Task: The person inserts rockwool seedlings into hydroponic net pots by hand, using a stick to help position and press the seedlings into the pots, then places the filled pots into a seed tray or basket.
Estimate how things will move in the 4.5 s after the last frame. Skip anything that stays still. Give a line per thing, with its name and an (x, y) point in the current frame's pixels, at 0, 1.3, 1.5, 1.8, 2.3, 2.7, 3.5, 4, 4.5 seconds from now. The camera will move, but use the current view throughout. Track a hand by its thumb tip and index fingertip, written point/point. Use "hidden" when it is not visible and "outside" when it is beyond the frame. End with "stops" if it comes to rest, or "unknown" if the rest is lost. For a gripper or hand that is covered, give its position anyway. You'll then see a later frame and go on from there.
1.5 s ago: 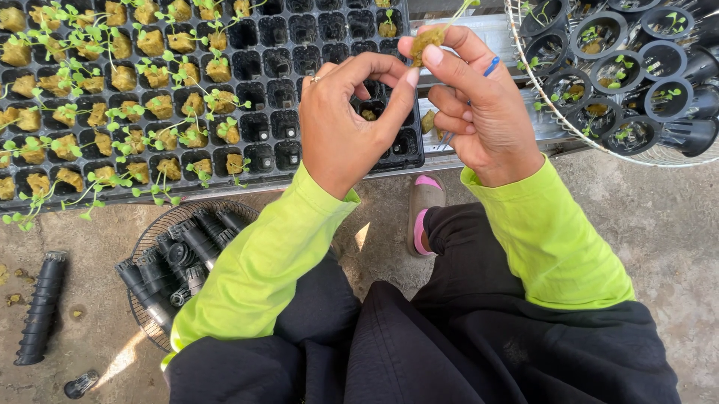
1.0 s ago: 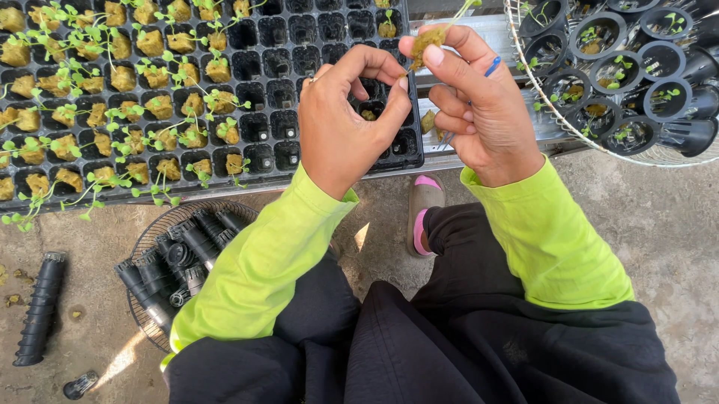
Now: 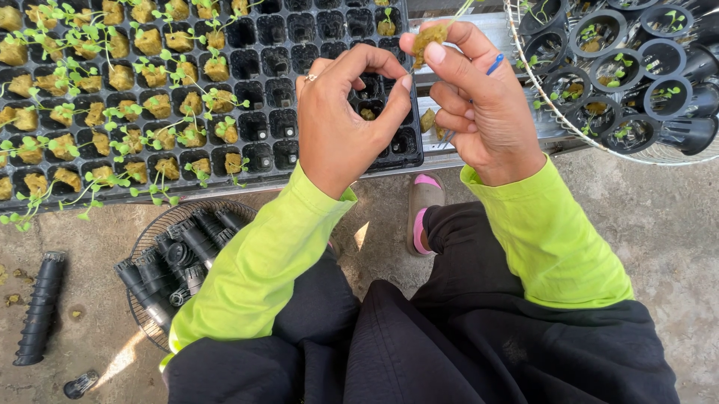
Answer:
seedling in yellow rockwool cube: (429, 40) (432, 40) (432, 39) (432, 39) (440, 32) (442, 29) (434, 36) (416, 66) (413, 59)
black slotted net pot: hidden hidden hidden hidden hidden (320, 109) (320, 36) (312, 8) (317, 32)
small blue stick: (495, 64) (499, 65) (500, 65) (500, 66) (508, 62) (517, 56) (510, 63) (487, 96) (467, 101)
left hand: (410, 86)/(397, 78) (405, 100)/(410, 75) (409, 92)/(408, 80) (402, 93)/(403, 85) (393, 101)/(395, 93) (407, 178)/(397, 174) (331, 77)/(287, 42) (297, 18)/outside (306, 38)/(320, 20)
right hand: (438, 56)/(432, 34) (442, 58)/(435, 34) (439, 58)/(436, 34) (440, 58)/(437, 34) (449, 52)/(449, 28) (459, 42)/(452, 23) (438, 55)/(441, 25) (412, 85)/(414, 42) (412, 71)/(414, 37)

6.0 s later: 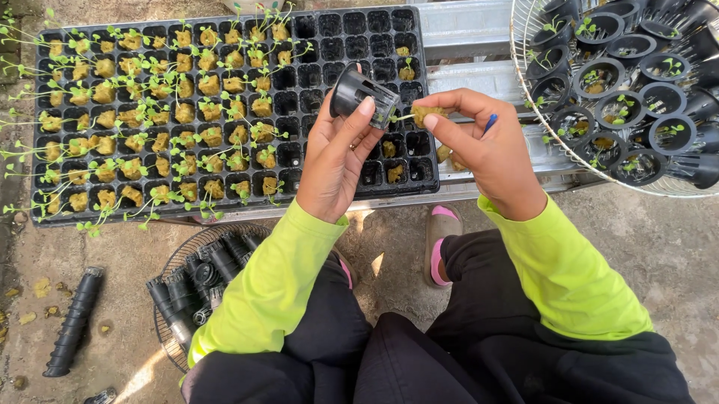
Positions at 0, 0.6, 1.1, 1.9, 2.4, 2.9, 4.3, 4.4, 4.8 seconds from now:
seedling in yellow rockwool cube: (428, 114) (428, 108) (421, 122) (418, 121) (415, 123) (415, 122) (405, 123) stops
black slotted net pot: (364, 100) (363, 102) (362, 102) (371, 106) (375, 107) (376, 109) (369, 115) stops
small blue stick: (490, 123) (484, 136) (472, 150) (464, 157) (460, 151) (467, 136) (454, 151) stops
left hand: (364, 107)/(356, 72) (359, 105)/(366, 93) (351, 106)/(362, 97) (358, 108)/(376, 106) (367, 112)/(375, 95) (374, 116)/(368, 85) (364, 116)/(373, 112) stops
right hand: (429, 122)/(419, 108) (426, 121)/(428, 95) (422, 132)/(419, 105) (418, 130)/(418, 108) (413, 131)/(416, 110) (412, 132)/(423, 108) (405, 137)/(405, 114) stops

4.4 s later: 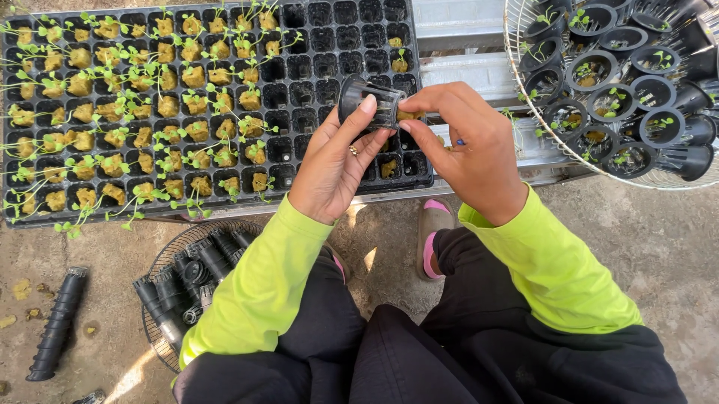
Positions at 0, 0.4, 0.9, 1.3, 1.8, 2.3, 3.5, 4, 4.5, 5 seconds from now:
seedling in yellow rockwool cube: (409, 112) (407, 112) (404, 109) (400, 111) (398, 112) (404, 109) (391, 102) (396, 100) (386, 96) (398, 95)
black slotted net pot: (371, 103) (369, 102) (365, 102) (365, 104) (366, 106) (365, 102) (381, 99) (386, 94) (382, 84) (398, 83)
small blue stick: (461, 143) (459, 145) (453, 138) (448, 137) (448, 150) (460, 126) (458, 109) (451, 108) (472, 103) (450, 104)
left hand: (364, 105)/(373, 101) (361, 102)/(372, 103) (359, 103)/(373, 103) (360, 103)/(375, 106) (359, 101)/(378, 107) (362, 104)/(359, 90) (403, 128)/(352, 57) (401, 132)/(349, 56) (390, 122)/(324, 47) (402, 131)/(320, 45)
right hand: (407, 125)/(408, 105) (407, 127)/(408, 100) (406, 121)/(406, 97) (404, 119)/(405, 103) (409, 119)/(401, 106) (404, 123)/(409, 96) (419, 112)/(402, 95) (415, 115)/(398, 96) (426, 96)/(412, 72) (392, 123)/(395, 59)

